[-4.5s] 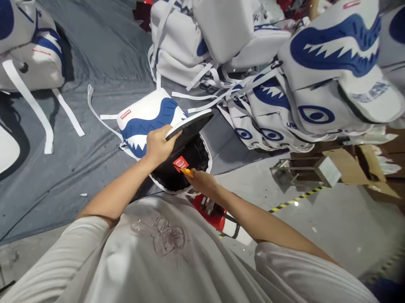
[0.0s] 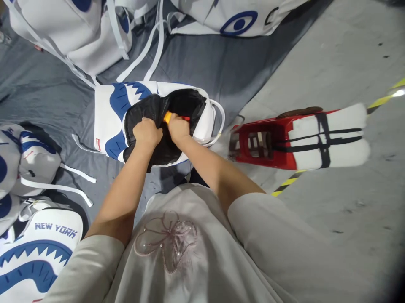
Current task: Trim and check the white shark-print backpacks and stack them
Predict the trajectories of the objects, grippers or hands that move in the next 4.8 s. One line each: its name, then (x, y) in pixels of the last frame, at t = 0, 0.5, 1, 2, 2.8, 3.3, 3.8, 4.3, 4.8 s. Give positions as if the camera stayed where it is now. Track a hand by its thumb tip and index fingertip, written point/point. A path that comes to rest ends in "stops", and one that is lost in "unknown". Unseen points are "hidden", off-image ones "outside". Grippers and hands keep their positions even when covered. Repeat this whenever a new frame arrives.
orange thread-trimming heat tool: (170, 118) (188, 109) (206, 127) (209, 91) (186, 73) (193, 77) (201, 80) (213, 112) (169, 146)
white shark-print backpack: (151, 123) (149, 124) (141, 130) (143, 122) (155, 115) (152, 112) (147, 114) (150, 122) (141, 136)
left hand: (160, 129)/(144, 121) (163, 124)/(148, 116) (163, 139)/(157, 125) (172, 133)/(160, 112) (163, 114)/(155, 96) (149, 89)/(147, 88) (154, 95)/(149, 91) (159, 116)/(156, 93) (141, 137)/(142, 137)
right hand: (174, 121)/(176, 117) (187, 111)/(192, 106) (204, 123)/(214, 122) (208, 100)/(217, 91) (186, 78)/(195, 79) unknown

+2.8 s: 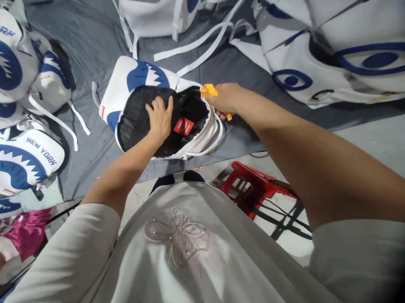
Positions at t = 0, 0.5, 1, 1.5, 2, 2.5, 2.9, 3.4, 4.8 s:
orange thread-trimming heat tool: (209, 91) (213, 99) (217, 107) (206, 142) (159, 143) (182, 132) (201, 135) (236, 129) hidden
white shark-print backpack: (161, 111) (165, 103) (159, 103) (148, 118) (127, 129) (123, 133) (125, 128) (125, 130) hidden
left hand: (168, 114)/(172, 94) (174, 82)/(174, 78) (174, 91)/(174, 83) (158, 117)/(167, 97) (125, 131)/(129, 130) (120, 128)/(122, 123) (111, 117)/(116, 115) (119, 152)/(120, 139) unknown

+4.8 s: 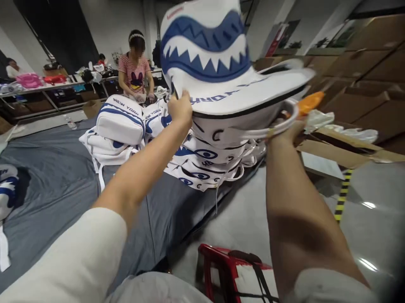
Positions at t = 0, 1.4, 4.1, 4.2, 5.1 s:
orange thread-trimming heat tool: (309, 104) hidden hidden hidden (64, 263)
white shark-print backpack: outside outside (60, 277) (69, 273) (68, 257)
left hand: (169, 90)/(170, 87) (55, 234)/(55, 229) (44, 287)/(36, 274) (53, 288)/(41, 278) outside

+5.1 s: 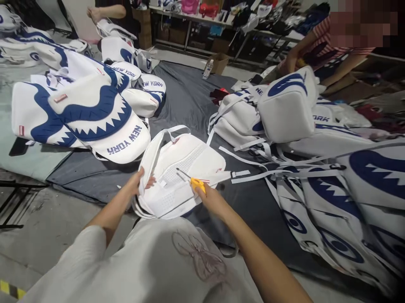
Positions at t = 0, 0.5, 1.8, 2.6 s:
orange thread-trimming heat tool: (198, 185) hidden (205, 229) (204, 216)
white shark-print backpack: (179, 175) (195, 164) (205, 176) (191, 175)
left hand: (144, 168)/(154, 176) (177, 183)/(172, 166) (169, 172)/(173, 180) (164, 169)/(177, 176)

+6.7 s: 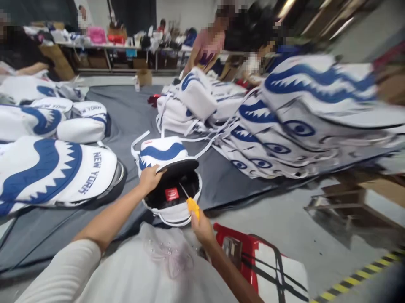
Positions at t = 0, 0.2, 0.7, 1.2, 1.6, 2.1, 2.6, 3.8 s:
orange thread-trimming heat tool: hidden (187, 199) (180, 208) (174, 218) (184, 174) (192, 208) (183, 189) (182, 176)
white shark-print backpack: (168, 175) (174, 175) (170, 160) (148, 162) (142, 159) (146, 166) (158, 160) (163, 164)
left hand: (162, 172)/(160, 176) (169, 175)/(169, 178) (167, 166)/(164, 171) (163, 164)/(159, 168) (160, 161)/(155, 169) (159, 158)/(157, 166) (161, 161)/(155, 169) (179, 204)/(175, 200)

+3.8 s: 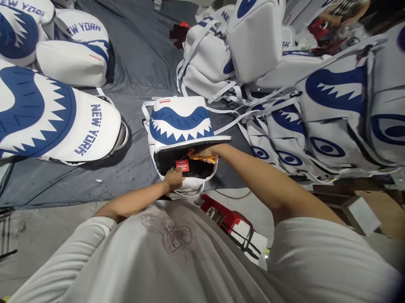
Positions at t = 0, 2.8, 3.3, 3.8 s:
orange thread-trimming heat tool: (196, 155) hidden hidden (189, 149)
white shark-print backpack: (182, 141) hidden (201, 116) (201, 116)
white shark-print backpack: (52, 116) (157, 116) (150, 153) (146, 146)
left hand: (185, 182)/(181, 176) (96, 90)/(106, 97) (113, 174)/(109, 169) (139, 161)/(121, 146)

